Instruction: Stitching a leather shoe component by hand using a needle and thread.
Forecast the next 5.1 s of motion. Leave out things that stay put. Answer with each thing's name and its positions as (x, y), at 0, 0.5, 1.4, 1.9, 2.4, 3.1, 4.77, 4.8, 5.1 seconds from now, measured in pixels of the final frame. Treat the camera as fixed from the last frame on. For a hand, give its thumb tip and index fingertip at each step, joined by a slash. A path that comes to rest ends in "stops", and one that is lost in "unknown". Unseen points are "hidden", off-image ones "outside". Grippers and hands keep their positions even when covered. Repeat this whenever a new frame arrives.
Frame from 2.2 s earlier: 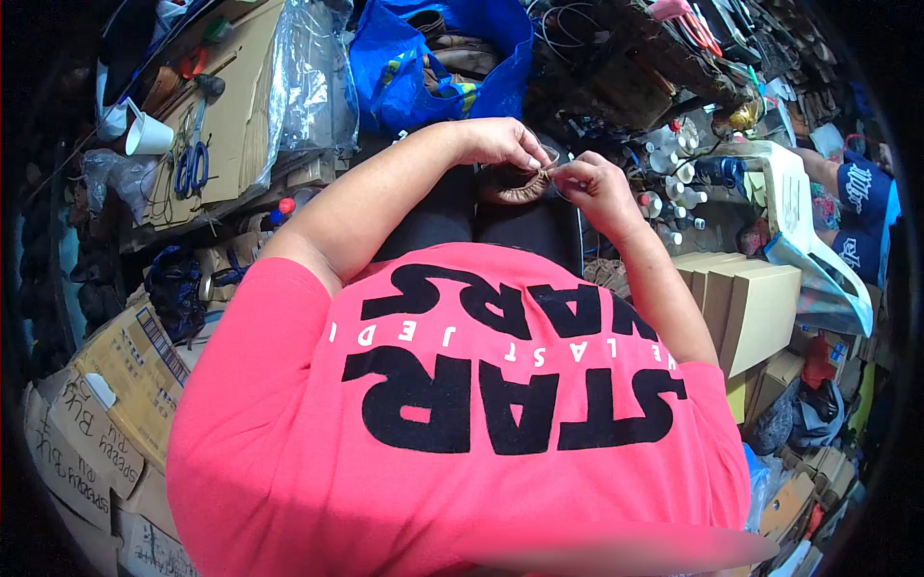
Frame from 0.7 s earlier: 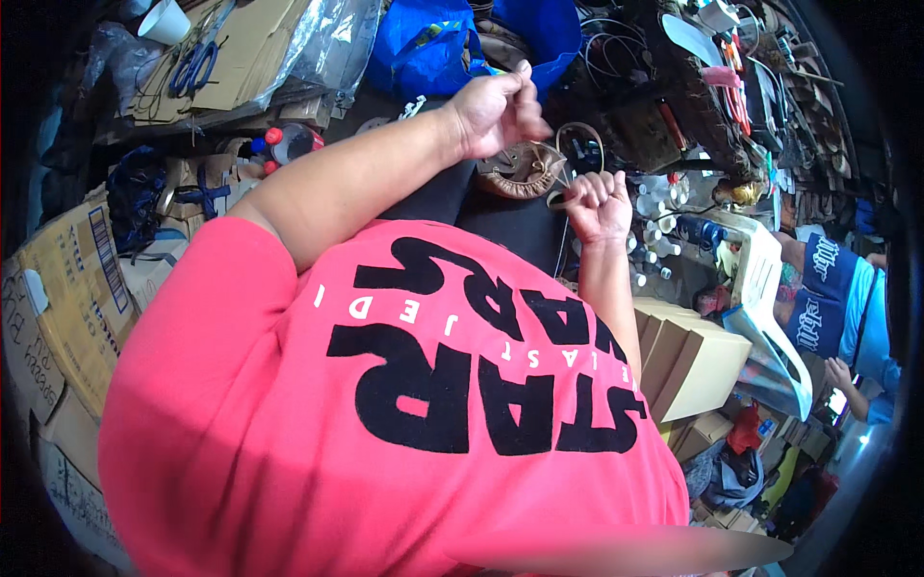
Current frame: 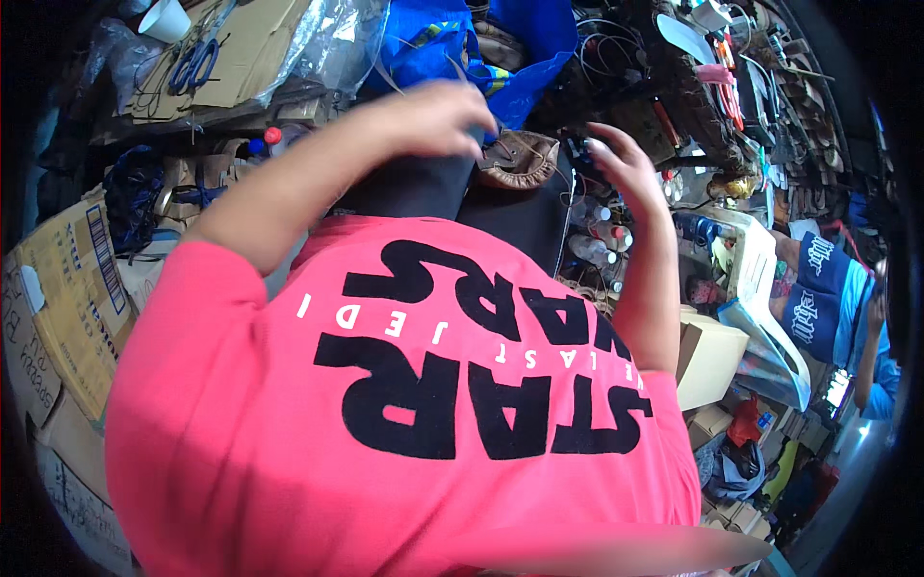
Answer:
brown leather shoe upper: (520, 160) (519, 175) (518, 172) (521, 171) (521, 174) (522, 176) (538, 162) (537, 165) (530, 179)
tan stitching thread with needles: (527, 149) (510, 140) (568, 198) (556, 187) (550, 186) (551, 185) (516, 146) (503, 139) (521, 176)
left hand: (468, 146)/(484, 120) (474, 112)/(496, 112) (540, 163)/(546, 156) (547, 167)/(547, 166) (540, 169)/(549, 172) (542, 179)/(552, 181) (487, 190)/(498, 168) (489, 197)/(498, 175) (487, 210)/(491, 187)
right hand: (592, 151)/(591, 139) (551, 177)/(551, 189) (611, 220)/(605, 224) (576, 203)/(569, 189) (568, 204)/(562, 189) (568, 199)/(557, 185) (580, 161)/(581, 154) (559, 159)/(566, 156) (537, 186)/(536, 193)

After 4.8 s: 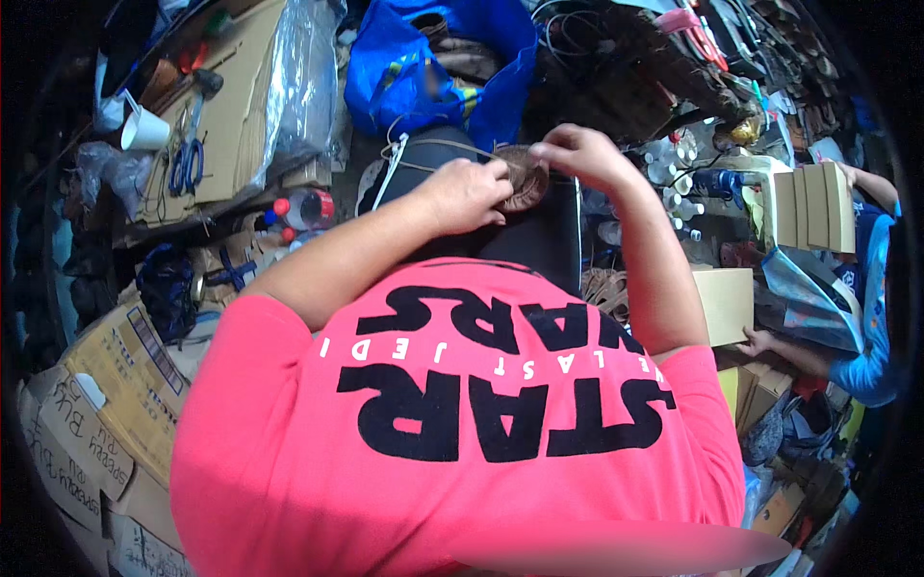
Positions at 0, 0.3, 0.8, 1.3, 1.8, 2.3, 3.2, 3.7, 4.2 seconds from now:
brown leather shoe upper: (520, 177) (518, 194) stops
tan stitching thread with needles: (488, 156) (518, 186) (509, 178) (520, 187) (530, 194) stops
left hand: (492, 216)/(494, 193) (494, 229)/(491, 206) (464, 161)/(472, 154) (488, 186)/(500, 178) (503, 189)/(518, 186) (502, 183)/(519, 182) (507, 185)/(525, 189) (517, 185)/(533, 186) (519, 192)/(527, 185)
right hand: (549, 158)/(557, 151) (535, 191)/(539, 197) (552, 207)/(547, 196) (557, 220)/(547, 202) (560, 205)/(549, 197) (565, 207)/(550, 197) (562, 210)/(548, 196) (558, 211)/(545, 197) (547, 206)/(542, 195)

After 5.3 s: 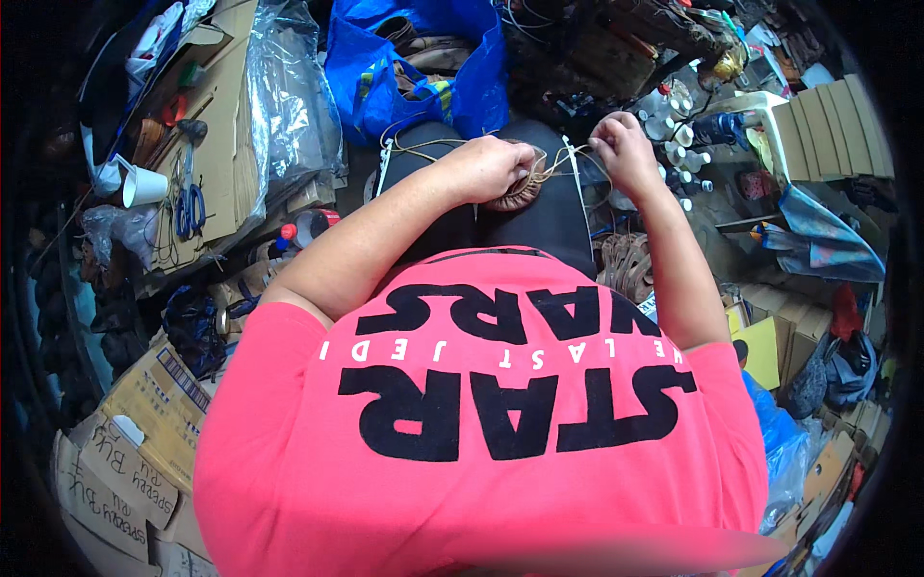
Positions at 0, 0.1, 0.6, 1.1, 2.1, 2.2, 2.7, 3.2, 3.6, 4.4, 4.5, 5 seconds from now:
brown leather shoe upper: (514, 182) (516, 180) (498, 170) (493, 175) (503, 170) (503, 170) (502, 178) (504, 179) (505, 180) (506, 187) (502, 187) (498, 166)
tan stitching thread with needles: (556, 163) (554, 164) (522, 164) (527, 167) (517, 161) (515, 162) (538, 161) (535, 168) (536, 170) (527, 175) (525, 175) (516, 165)
left hand: (524, 174)/(521, 167) (522, 173)/(519, 167) (443, 168)/(445, 163) (509, 178)/(498, 186) (451, 158)/(435, 168) (440, 153)/(432, 160) (526, 159)/(526, 146) (527, 166)/(527, 164) (529, 166)/(531, 164) (524, 173)/(539, 161) (524, 170)/(536, 159) (460, 186)/(449, 177)
right hand: (591, 143)/(596, 140) (586, 136)/(590, 130) (600, 180)/(596, 176) (551, 132)/(543, 150) (568, 164)/(580, 180) (582, 162)/(585, 175) (556, 156)/(553, 149) (552, 170)/(548, 162) (550, 173)/(549, 166) (553, 175)/(544, 173) (550, 177)/(543, 172) (550, 174)/(553, 167)

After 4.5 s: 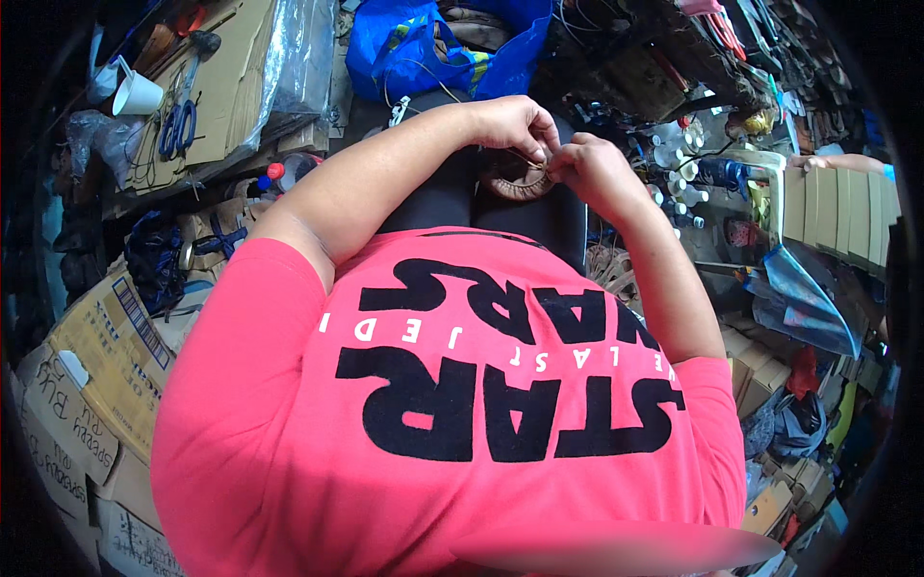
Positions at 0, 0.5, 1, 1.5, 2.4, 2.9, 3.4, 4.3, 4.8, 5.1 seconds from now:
brown leather shoe upper: (517, 173) (521, 151) (521, 151) (521, 151) (525, 171) (522, 177) (522, 170) (523, 173) (522, 178) (525, 171)
tan stitching thread with needles: (540, 167) (534, 155) (557, 150) (529, 130) (528, 158) (572, 166) (561, 170) (554, 170) (552, 175) (540, 171)
left hand: (541, 162)/(554, 155) (473, 162)/(463, 150) (496, 59)/(482, 94) (450, 108)/(453, 99) (499, 183)/(495, 163) (559, 167)/(551, 155) (545, 159)/(557, 159) (551, 165)/(559, 165) (544, 173)/(555, 171) (505, 140)/(539, 135)
right hand: (565, 176)/(559, 170) (564, 173)/(568, 167) (636, 136)/(626, 165) (639, 175)/(644, 150) (556, 167)/(570, 173) (599, 192)/(603, 208) (582, 181)/(576, 170) (575, 180)/(570, 170) (565, 184)/(559, 176) (572, 195)/(565, 179)

